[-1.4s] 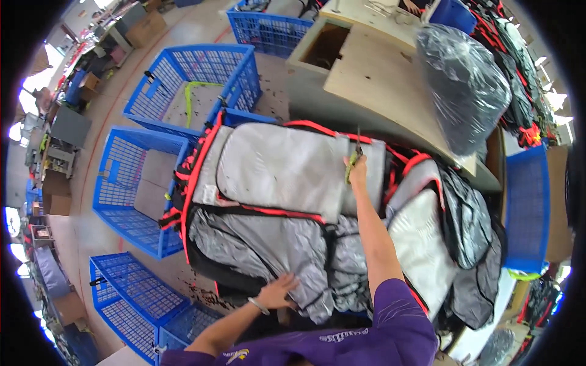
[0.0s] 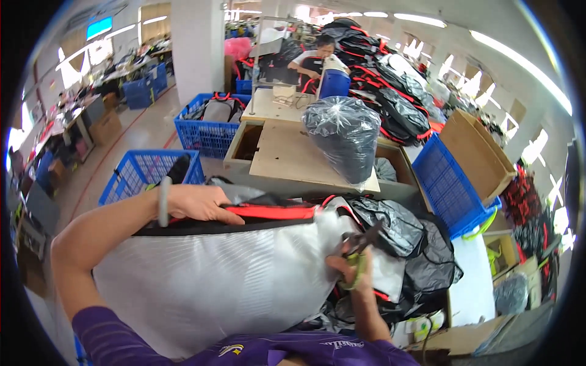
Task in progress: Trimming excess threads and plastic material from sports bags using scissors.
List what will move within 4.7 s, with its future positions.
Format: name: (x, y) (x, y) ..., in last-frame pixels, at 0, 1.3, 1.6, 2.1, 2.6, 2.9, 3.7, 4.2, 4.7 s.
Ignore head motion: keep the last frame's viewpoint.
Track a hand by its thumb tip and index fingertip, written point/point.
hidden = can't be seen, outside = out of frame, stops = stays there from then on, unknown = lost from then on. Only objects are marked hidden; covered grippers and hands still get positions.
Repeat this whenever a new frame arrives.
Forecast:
scissors with green-wrapped handles: (359, 249) (307, 248) (293, 246) (286, 233) (298, 240) (291, 236) (266, 241) (275, 254) (314, 253)
silver sports bag with red and black trim: (220, 270) (234, 295) (225, 290) (226, 283) (234, 286) (237, 289) (229, 283) (230, 291) (250, 289)
left hand: (246, 225)/(226, 230) (250, 260)/(251, 258) (239, 255)/(238, 256) (234, 246)/(234, 249) (231, 248)/(232, 251) (232, 250)/(235, 251) (231, 251)/(234, 244) (197, 268)/(199, 262) (260, 260)/(250, 264)
right hand: (327, 263)/(344, 251) (295, 257)/(305, 251) (283, 252)/(291, 244) (275, 242)/(287, 237) (301, 252)/(306, 231) (296, 249)/(303, 231) (266, 254)/(277, 237) (270, 262)/(281, 249) (294, 257)/(300, 243)

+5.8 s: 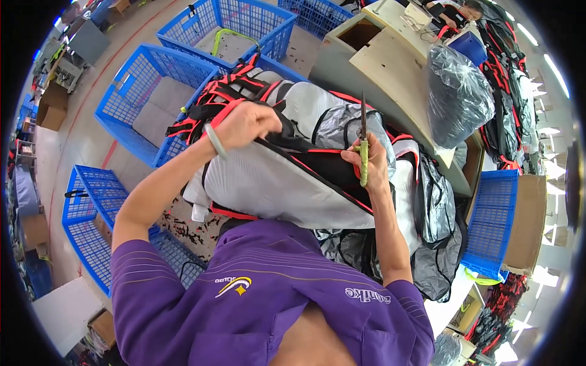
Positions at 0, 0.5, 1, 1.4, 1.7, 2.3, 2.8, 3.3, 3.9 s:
scissors with green-wrapped handles: (363, 142) (363, 143) (356, 139) (309, 122) (299, 116) (332, 119) (326, 155) (324, 154) (398, 199)
silver sports bag with red and black trim: (279, 183) (279, 183) (288, 174) (275, 175) (267, 171) (266, 174) (267, 177) (266, 177) (282, 145)
left hand: (275, 128)/(275, 132) (282, 140)/(285, 131) (287, 136)/(282, 136) (276, 138)/(274, 139) (270, 139)/(267, 139) (267, 139)/(266, 140) (264, 145)/(262, 145) (265, 147)/(263, 146) (276, 143)/(277, 126)
right hand: (343, 154)/(355, 147) (338, 160)/(352, 150) (340, 151)/(352, 144) (297, 144)/(307, 132) (285, 139)/(294, 125) (314, 131)/(329, 119) (321, 179)/(341, 155) (315, 178)/(339, 156) (382, 196)/(388, 198)

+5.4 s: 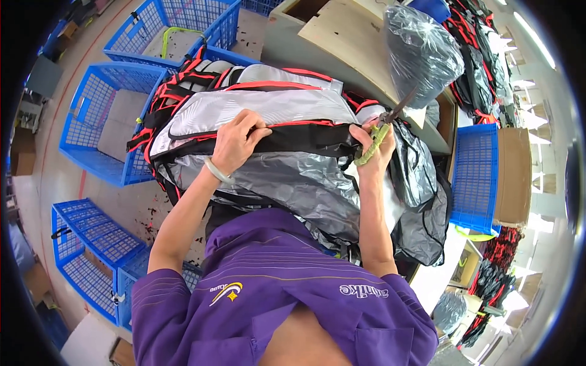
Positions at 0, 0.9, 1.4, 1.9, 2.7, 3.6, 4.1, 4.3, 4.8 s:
scissors with green-wrapped handles: (384, 124) (318, 119) (309, 115) (310, 125) (246, 139) (262, 134) (262, 136) (256, 135) (244, 139)
silver sports bag with red and black trim: (261, 133) (247, 126) (247, 119) (244, 133) (234, 145) (232, 142) stops
left hand: (266, 130)/(258, 126) (266, 134)/(255, 134) (266, 130)/(256, 129) (220, 144)/(214, 136) (223, 171)/(213, 163) (217, 164)/(201, 171) (217, 165)/(200, 171) (216, 165)/(198, 171) (217, 168)/(193, 156)
right hand: (353, 128)/(374, 126) (325, 141)/(332, 112) (313, 136)/(323, 113) (304, 142)/(311, 122) (238, 163)/(245, 145) (268, 156)/(269, 126) (270, 155)/(275, 129) (265, 156)/(265, 126) (254, 162)/(254, 133)

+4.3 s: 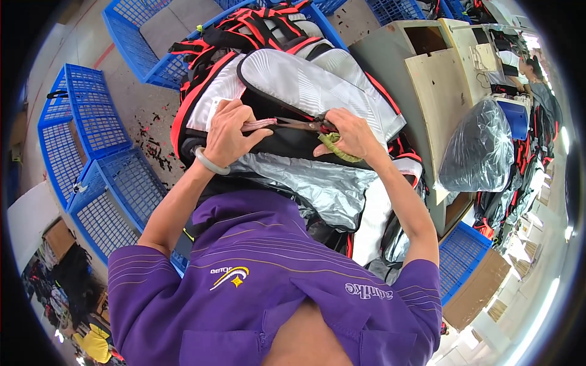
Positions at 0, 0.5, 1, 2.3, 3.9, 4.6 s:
scissors with green-wrapped handles: (320, 128) (307, 124) (351, 111) hidden (391, 155) (517, 296)
silver sports bag with red and black trim: (293, 115) (291, 115) (292, 115) (455, 283) (393, 262) (393, 262)
silver sports bag with red and black trim: (346, 70) (346, 70) (346, 70) (346, 70) (344, 103) (412, 108)
left hand: (268, 133)/(247, 128) (264, 136)/(251, 110) (262, 140)/(251, 104) (457, 322)/(462, 328) (304, 157)/(312, 128) (550, 114)/(539, 71)
right hand: (316, 153)/(333, 126) (304, 154)/(319, 123) (334, 119)/(354, 116) outside (383, 148)/(393, 151) (518, 261)/(525, 268)

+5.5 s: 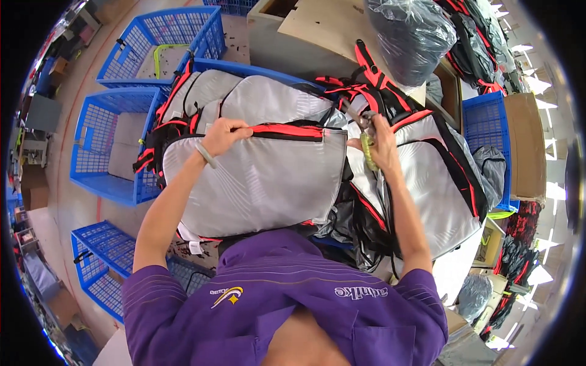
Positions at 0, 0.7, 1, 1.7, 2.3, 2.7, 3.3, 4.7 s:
scissors with green-wrapped handles: (364, 130) (317, 120) (313, 121) (361, 124) (305, 118) (300, 144) (222, 142) (249, 142)
silver sports bag with red and black trim: (256, 178) (231, 177) (218, 175) (245, 165) (226, 172) (195, 199) (181, 225) (181, 196)
left hand: (251, 133)/(248, 135) (252, 135)/(250, 141) (253, 135)/(248, 143) (252, 132)/(247, 139) (262, 141)/(260, 141) (200, 169)/(204, 161) (215, 187)/(208, 180) (206, 188)/(208, 181)
right hand: (350, 141)/(371, 126) (319, 143)/(330, 110) (315, 144)/(330, 115) (364, 141)/(374, 112) (301, 132)/(303, 115) (297, 158)/(302, 142) (227, 177)/(228, 161) (273, 164)/(254, 127)

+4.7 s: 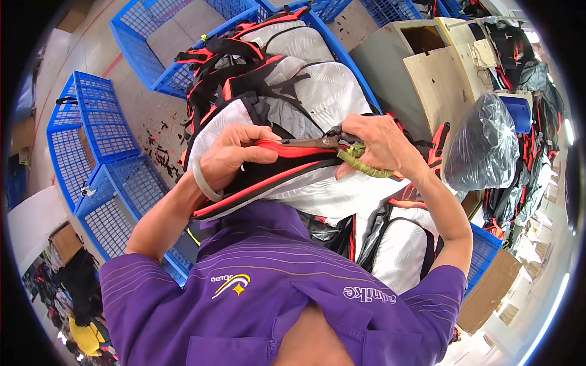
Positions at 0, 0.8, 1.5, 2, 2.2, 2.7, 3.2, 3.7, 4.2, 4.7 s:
scissors with green-wrapped handles: (337, 144) (340, 142) (352, 207) (403, 228) (445, 290) (417, 218) (415, 194) (410, 194) (409, 194) (401, 183)
silver sports bag with red and black trim: (284, 176) (291, 170) (303, 138) (326, 175) (356, 227) (342, 168) (342, 155) stops
left hand: (274, 157)/(280, 152) (285, 152)/(295, 143) (291, 183)/(285, 176) (303, 175)/(295, 171) (325, 233)/(345, 220) (341, 163)/(343, 154) (344, 156)/(347, 147) (342, 157)/(344, 151) (340, 158)/(343, 153) (339, 160)/(334, 152)
right hand: (343, 180)/(350, 136) (339, 168)/(357, 138) (342, 201)/(352, 204) (377, 219)/(396, 216) (410, 269)/(430, 267) (396, 207)/(407, 212) (403, 210)/(424, 194) (402, 210)/(421, 197) (403, 211)/(419, 191) (393, 203)/(410, 183)

